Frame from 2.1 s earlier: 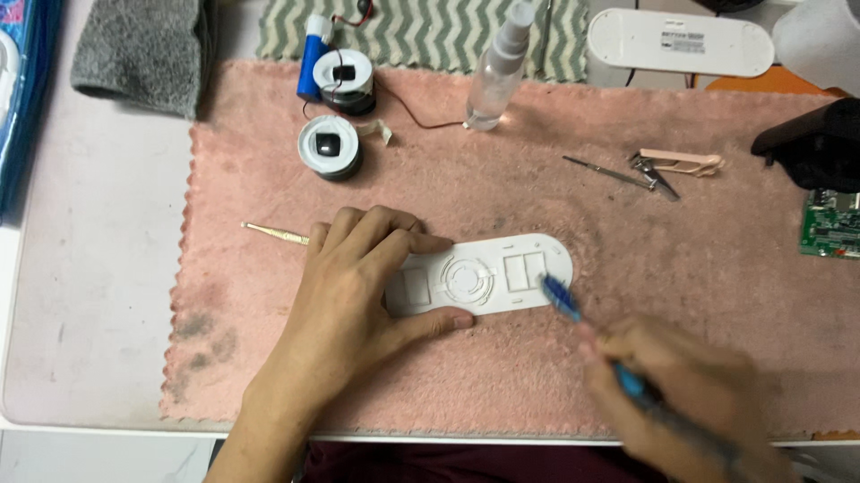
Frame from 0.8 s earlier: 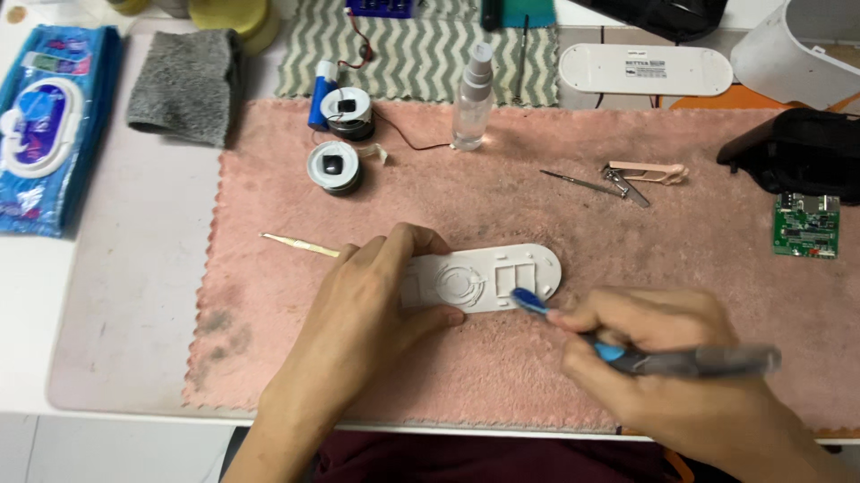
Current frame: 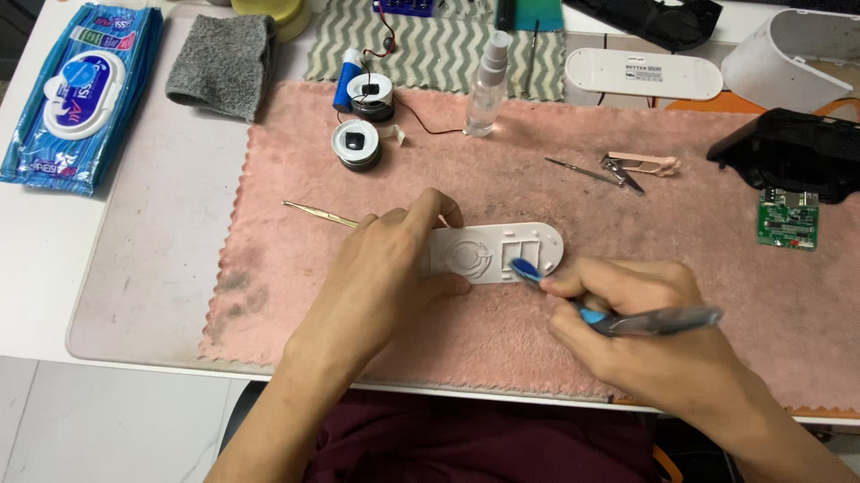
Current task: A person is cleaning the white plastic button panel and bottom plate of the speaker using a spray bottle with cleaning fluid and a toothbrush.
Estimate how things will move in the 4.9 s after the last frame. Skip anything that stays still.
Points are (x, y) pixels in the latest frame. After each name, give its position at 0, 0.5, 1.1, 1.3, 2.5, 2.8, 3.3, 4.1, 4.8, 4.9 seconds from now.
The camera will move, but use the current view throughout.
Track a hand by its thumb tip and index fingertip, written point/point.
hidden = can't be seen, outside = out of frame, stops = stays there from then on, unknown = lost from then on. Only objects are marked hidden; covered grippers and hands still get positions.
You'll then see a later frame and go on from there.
white oval plastic button panel: (466, 256) (469, 260) (481, 262) (486, 259) (487, 247) (481, 247) (456, 264) (480, 233) (437, 268) (435, 263)
blue and gray toothbrush: (602, 321) (611, 337) (598, 342) (604, 336) (621, 316) (609, 314) (645, 325) (701, 321) (634, 281) (654, 259)
left hand: (461, 300)/(448, 237) (459, 292)/(451, 247) (442, 266)/(472, 253) (442, 263)/(477, 256) (485, 245)/(498, 250) (473, 249)/(486, 249) (456, 310)/(438, 253) (503, 267)/(504, 214) (404, 259)/(467, 266) (399, 256)/(464, 258)
right hand: (564, 304)/(553, 302) (588, 316)/(575, 317) (576, 316)/(570, 315) (583, 312)/(572, 307) (595, 307)/(587, 296) (599, 299)/(582, 290) (606, 330)/(609, 327) (631, 322)/(648, 298) (572, 277)/(561, 257) (587, 262)/(573, 238)

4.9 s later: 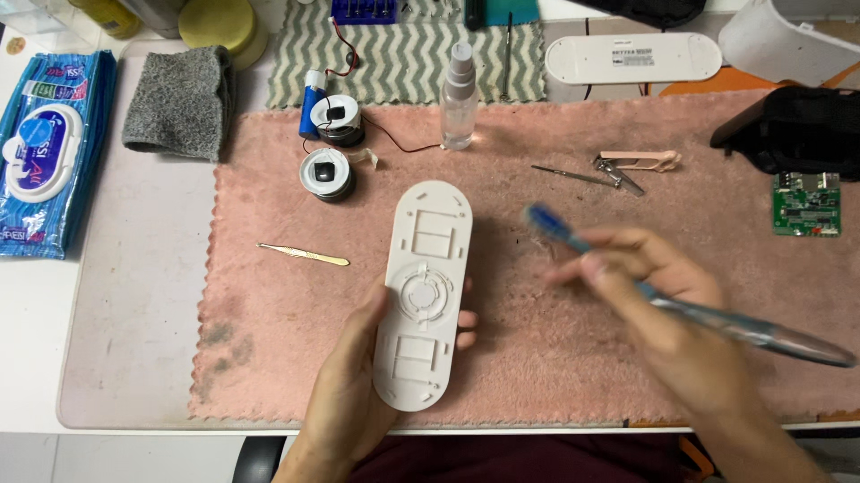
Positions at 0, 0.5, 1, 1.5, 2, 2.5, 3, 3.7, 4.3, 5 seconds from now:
white oval plastic button panel: (423, 294) (383, 264) (384, 272) (389, 272) stops
blue and gray toothbrush: (656, 295) (652, 250) (515, 291) stops
left hand: (382, 294)/(455, 283) (348, 258)/(420, 238) (369, 273)/(407, 240) (376, 278)/(407, 251) (378, 276)/(407, 253) (380, 273)/(410, 250) stops
right hand: (586, 281)/(569, 253) (643, 245)/(608, 223) (611, 289)/(571, 271) (522, 281)/(518, 273) (521, 274)/(535, 271) (508, 278)/(533, 287) (548, 264)/(560, 256) (533, 266)/(519, 244) (545, 242)/(544, 227) (520, 279)/(513, 272)

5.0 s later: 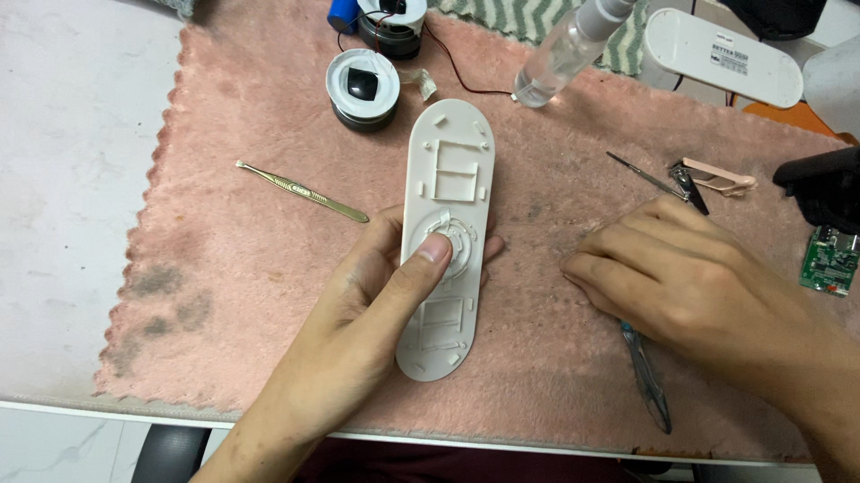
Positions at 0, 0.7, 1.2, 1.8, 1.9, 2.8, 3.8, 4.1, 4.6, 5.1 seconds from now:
white oval plastic button panel: (446, 246) (442, 248) (440, 244) (428, 247) (427, 246) (420, 261) (538, 307) (530, 303) (505, 293) (495, 283)
blue and gray toothbrush: (628, 326) (628, 326) (628, 326) (628, 326) (628, 326) (628, 326) outside outside outside outside
left hand: (442, 250)/(468, 217) (441, 249)/(467, 226) (442, 253)/(469, 211) (427, 250)/(445, 198) (427, 241)/(442, 208) (372, 232)/(483, 256) (514, 263)/(614, 267) (505, 260)/(602, 301) (476, 251)/(552, 299) (470, 254)/(553, 273)
right hand: (584, 284)/(575, 274) (586, 277)/(604, 280) (610, 269)/(618, 260) outside outside outside (814, 307)/(796, 274) (679, 308)/(692, 285) (635, 356)/(641, 342) (595, 375)/(593, 350)

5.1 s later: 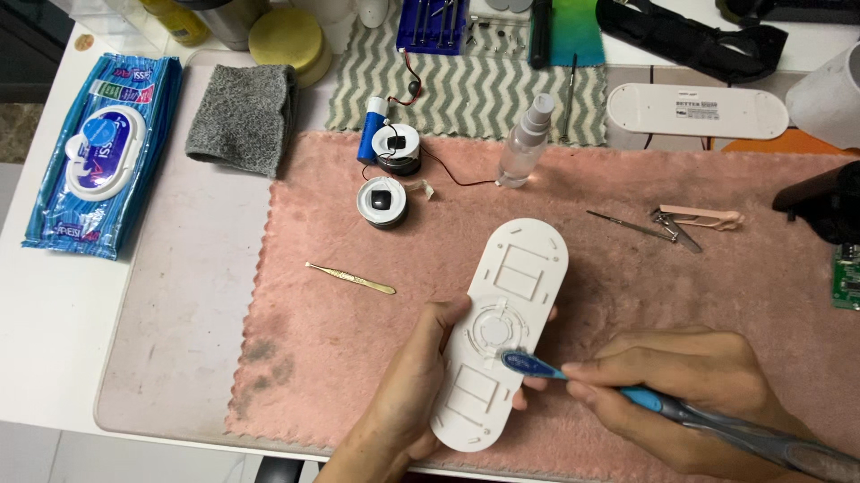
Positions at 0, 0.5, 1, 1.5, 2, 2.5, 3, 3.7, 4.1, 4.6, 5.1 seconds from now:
white oval plastic button panel: (497, 330) (500, 330) (495, 329) (498, 332) (501, 333) (512, 338) (507, 338) (492, 330) (498, 335) (498, 325) (491, 314)
blue and gray toothbrush: (654, 401) (641, 392) (649, 367) (625, 374) (625, 369) (585, 377) (584, 366) (675, 379) (536, 406) (539, 393) (543, 389)
left hand: (471, 309)/(549, 317) (467, 307)/(549, 317) (461, 304)/(534, 327) (466, 309)/(541, 329) (468, 307)/(550, 322) (481, 316)/(523, 350) (479, 316)/(531, 349) (435, 289)/(534, 296) (435, 291)/(522, 307) (424, 289)/(522, 304) (414, 285)/(515, 301)
right hand: (572, 401)/(565, 378) (571, 396)/(571, 384) (577, 355)/(579, 349) (562, 363)/(559, 340) (560, 354)/(566, 347) (553, 390)/(553, 385) (543, 369)/(561, 374) (618, 359)/(618, 346) (501, 383)/(512, 391) (498, 372)/(517, 387) (500, 374)/(518, 383)

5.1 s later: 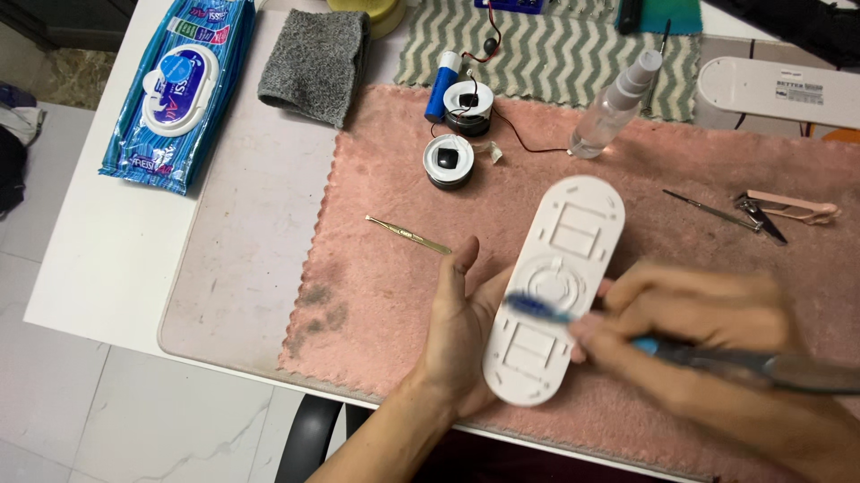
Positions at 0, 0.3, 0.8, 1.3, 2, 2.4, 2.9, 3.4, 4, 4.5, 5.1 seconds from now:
white oval plastic button panel: (552, 287) (554, 286) (551, 286) (560, 281) (558, 278) (561, 282) (557, 280) (549, 271) (559, 279) (553, 268) (539, 255)
blue and gray toothbrush: (658, 349) (624, 407) (643, 320) (619, 270) (639, 267) (674, 265) (634, 314) (627, 357) (619, 267) (657, 303) (682, 350)
left hand: (474, 250)/(579, 276) (482, 244)/(578, 282) (516, 273)/(589, 289) (534, 274)/(589, 288) (522, 259)/(598, 277) (512, 253)/(591, 267) (480, 237)/(588, 270) (484, 239)/(584, 250) (530, 277)/(595, 284) (511, 266)/(576, 275) (487, 242)/(582, 225)
right hand: (570, 342)/(587, 354) (548, 393)/(582, 408) (576, 341)/(564, 322) (561, 324)/(557, 323) (575, 299)/(570, 290) (589, 281)/(585, 276) (547, 321)/(560, 323) (554, 370)/(551, 360) (556, 319)/(556, 316) (587, 343)/(578, 329) (593, 367)/(600, 357)

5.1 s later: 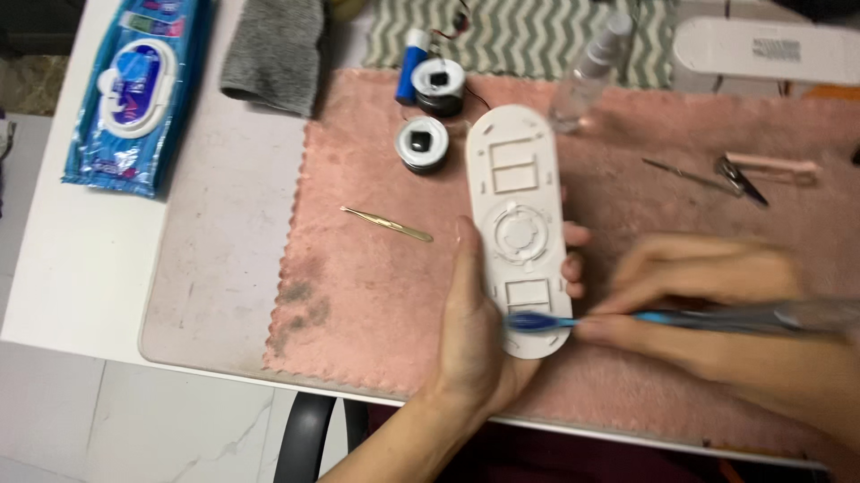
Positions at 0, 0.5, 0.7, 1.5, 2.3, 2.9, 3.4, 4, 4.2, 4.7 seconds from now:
white oval plastic button panel: (519, 233) (518, 223) (520, 224) (512, 240) (516, 227) (498, 230) (520, 244) (521, 244) (521, 245) (536, 258)
blue and gray toothbrush: (666, 319) (671, 303) (668, 302) (696, 286) (684, 270) (736, 280) (674, 282) (716, 238) (720, 238) (691, 231)
left hand: (465, 224)/(561, 200) (464, 219)/(574, 218) (466, 220)/(556, 192) (454, 237)/(571, 232) (458, 224)/(570, 218) (452, 223)/(537, 207) (479, 226)/(553, 228) (478, 223)/(564, 240) (474, 227)/(552, 249) (502, 236)/(570, 263)
right hand: (579, 343)/(586, 333) (586, 326)/(592, 303) (589, 321)/(596, 295) (616, 302)/(623, 282) (612, 274)/(617, 255) (661, 289)/(664, 271) (595, 308)/(603, 306) (635, 258)/(624, 254) (633, 255)/(636, 255) (620, 285)/(603, 254)

